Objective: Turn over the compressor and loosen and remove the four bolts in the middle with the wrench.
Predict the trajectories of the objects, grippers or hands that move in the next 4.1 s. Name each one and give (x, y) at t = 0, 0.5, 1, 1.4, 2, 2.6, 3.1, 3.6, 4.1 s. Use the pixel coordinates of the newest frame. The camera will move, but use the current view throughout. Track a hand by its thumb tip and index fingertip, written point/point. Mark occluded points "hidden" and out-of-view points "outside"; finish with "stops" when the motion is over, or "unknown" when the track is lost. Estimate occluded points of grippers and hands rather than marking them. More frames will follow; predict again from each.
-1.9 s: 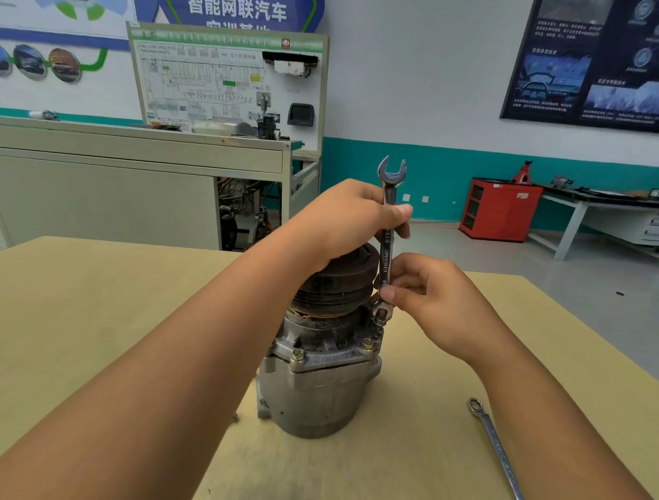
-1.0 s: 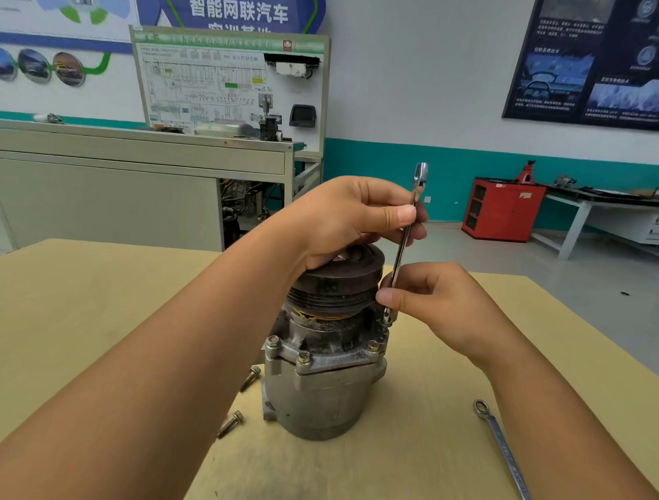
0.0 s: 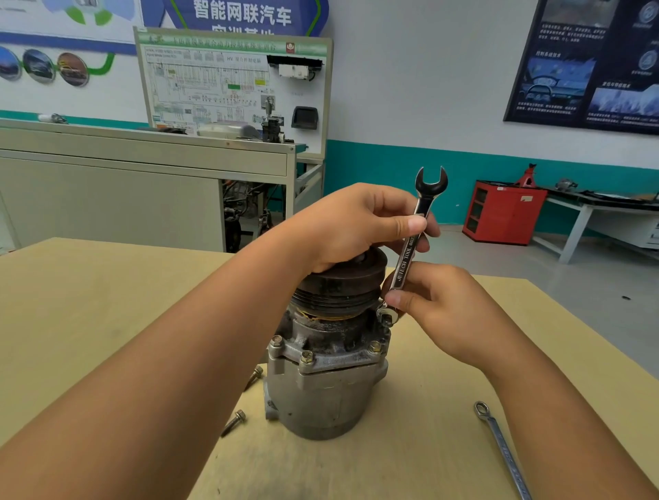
left hand: (420, 223)/(436, 232) (425, 225)/(436, 228) (429, 230)/(435, 229) (427, 231)/(432, 229) (424, 226)/(424, 229) (435, 228)/(435, 241) (419, 240)/(431, 240) (429, 236)/(416, 238) (423, 233)/(435, 232)
right hand: (378, 290)/(382, 295) (383, 281)/(380, 282) (383, 275)/(381, 291) (380, 277)/(386, 286) (382, 275)/(385, 285) (386, 278)/(381, 303) (409, 253)/(381, 305) (386, 266)/(401, 310) (389, 264)/(383, 296)

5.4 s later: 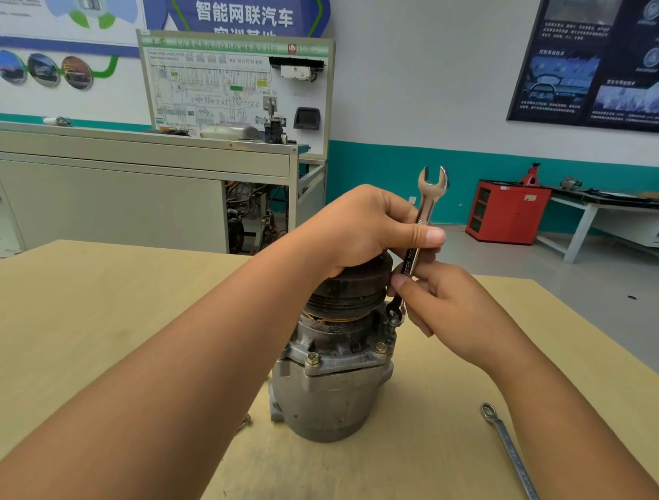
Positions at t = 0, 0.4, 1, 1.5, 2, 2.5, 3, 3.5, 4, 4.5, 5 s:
silver open-end wrench: (413, 250) (412, 250) (409, 248) (416, 251) (412, 252) (457, 239) (430, 292) (475, 261) (466, 261) (440, 270) (426, 365)
small hex-head bolt: (391, 329) (390, 329) (391, 329) (392, 327) (391, 326) (392, 326) (393, 323) (414, 284) (403, 284) (237, 432) (242, 453)
left hand: (444, 236)/(439, 250) (444, 222)/(435, 241) (428, 235)/(414, 235) (433, 239)/(438, 236) (440, 240)/(405, 239) (434, 230)/(438, 228) (415, 221)/(430, 227) (429, 229)/(442, 235) (406, 302)/(415, 276) (245, 422)/(257, 416) (267, 445)/(268, 454)
right hand: (390, 271)/(389, 297) (392, 276)/(383, 283) (386, 279)/(393, 284) (384, 279)/(386, 289) (383, 280)/(384, 281) (418, 255)/(416, 276) (382, 325)/(385, 314) (410, 278)/(406, 276) (405, 283)/(393, 276) (430, 243)/(400, 265) (414, 327)/(410, 344)

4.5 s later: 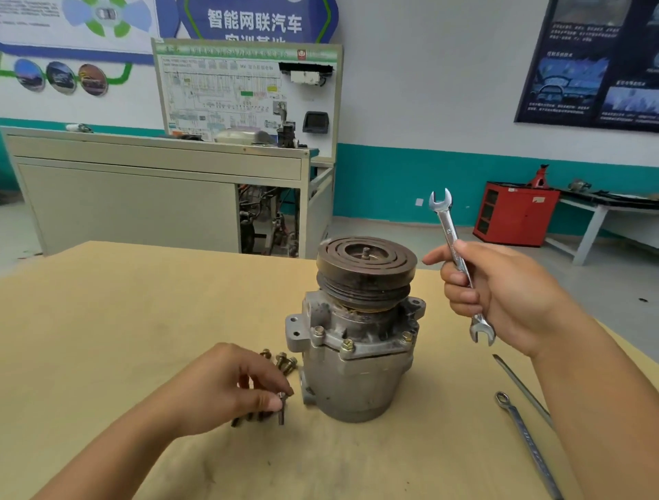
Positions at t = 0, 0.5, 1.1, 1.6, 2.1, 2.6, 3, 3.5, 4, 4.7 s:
silver open-end wrench: (460, 266) (447, 351) (463, 432) (469, 440) stops
silver offset ring wrench: (528, 444) (528, 444) (528, 444) (528, 444) (526, 435) (505, 385) (505, 374) (510, 341) (486, 303) (494, 332)
small hex-head bolt: (282, 407) (286, 427) (275, 434) (270, 436) (270, 436) hidden hidden hidden hidden hidden
left hand: (285, 401)/(297, 395) (302, 423)/(309, 427) (292, 397)/(299, 407) (288, 356)/(284, 316) (329, 373)/(309, 301) (336, 381)/(305, 328) (334, 385)/(310, 347) (347, 393)/(289, 316) (357, 400)/(310, 314) (322, 371)/(308, 310)
right hand: (450, 242)/(422, 263) (434, 319)/(431, 334) (446, 402)/(455, 413) (517, 360)/(529, 386) (512, 424)/(535, 422) (485, 366)/(502, 384) (483, 336)/(476, 320) (499, 315)/(485, 336) (466, 270)/(435, 298) (463, 298)/(433, 326)

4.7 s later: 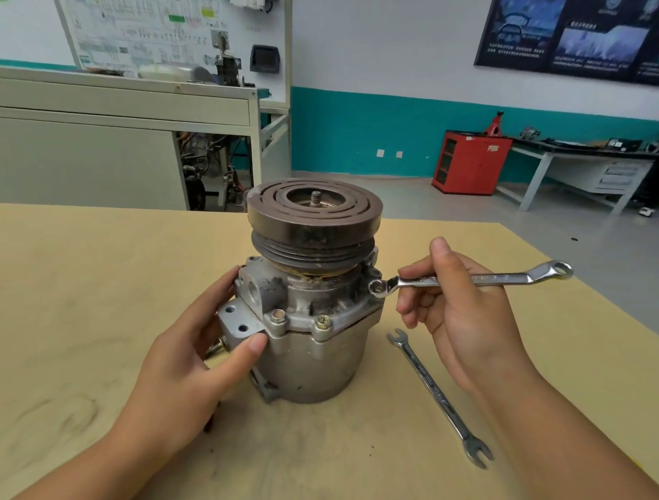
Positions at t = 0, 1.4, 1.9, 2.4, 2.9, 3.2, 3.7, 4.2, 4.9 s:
silver offset ring wrench: (468, 279) (479, 293) (429, 264) (471, 288) (427, 256) (426, 249) (464, 276) (452, 272) (445, 243)
left hand: (269, 342)/(249, 270) (264, 335)/(241, 284) (259, 341)/(242, 280) (248, 346)/(241, 281) (246, 348)/(240, 282) (251, 346)/(242, 282) (250, 345)/(248, 283) (253, 342)/(243, 281) (259, 335)/(242, 282)
right hand: (435, 243)/(401, 278) (454, 265)/(433, 281) (417, 249)/(397, 270) (446, 266)/(424, 280) (402, 250)/(397, 259) (430, 212)/(427, 234) (501, 237)/(475, 268) (487, 217)/(465, 230) (483, 209)/(479, 223)

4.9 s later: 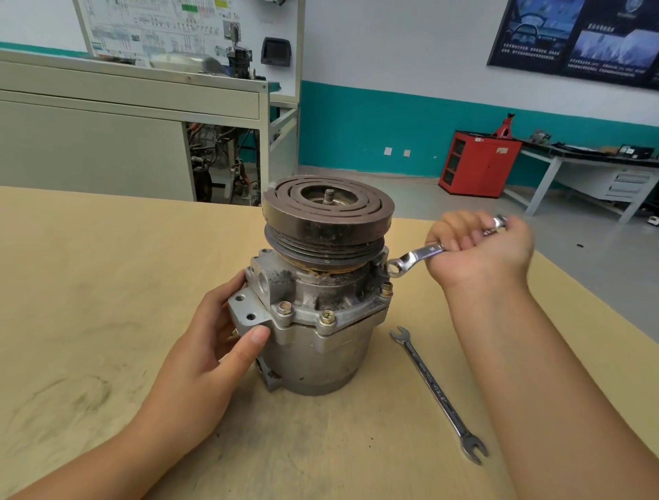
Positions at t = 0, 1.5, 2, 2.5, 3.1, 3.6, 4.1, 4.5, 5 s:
silver offset ring wrench: (451, 244) (467, 247) (435, 350) (450, 339) (402, 253) (484, 324) (431, 340) (430, 259) (484, 253)
left hand: (266, 325)/(252, 274) (257, 337)/(256, 273) stops
right hand: (490, 212)/(486, 226) (444, 229)/(446, 249) (397, 297)/(416, 334) (397, 295)/(414, 323) (386, 243)/(390, 256) (406, 279)/(421, 297) (389, 289)/(401, 323) (398, 251)/(403, 262) (432, 226)/(445, 248)

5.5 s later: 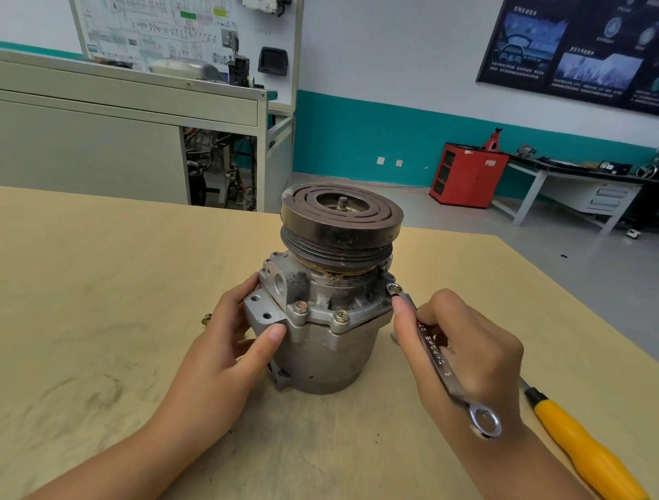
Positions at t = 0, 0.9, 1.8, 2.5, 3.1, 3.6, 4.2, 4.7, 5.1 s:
silver offset ring wrench: (435, 353) (402, 256) (431, 346) (417, 267) (472, 256) (452, 337) (447, 337) (459, 297) (420, 261)
right hand: (400, 301)/(425, 339) (385, 251)/(396, 259) (394, 307)/(420, 338) (404, 263)/(412, 266) (438, 239)/(445, 253) (411, 295)/(433, 332) (410, 305)/(427, 336) (440, 293)/(448, 293) (408, 264)/(412, 251)

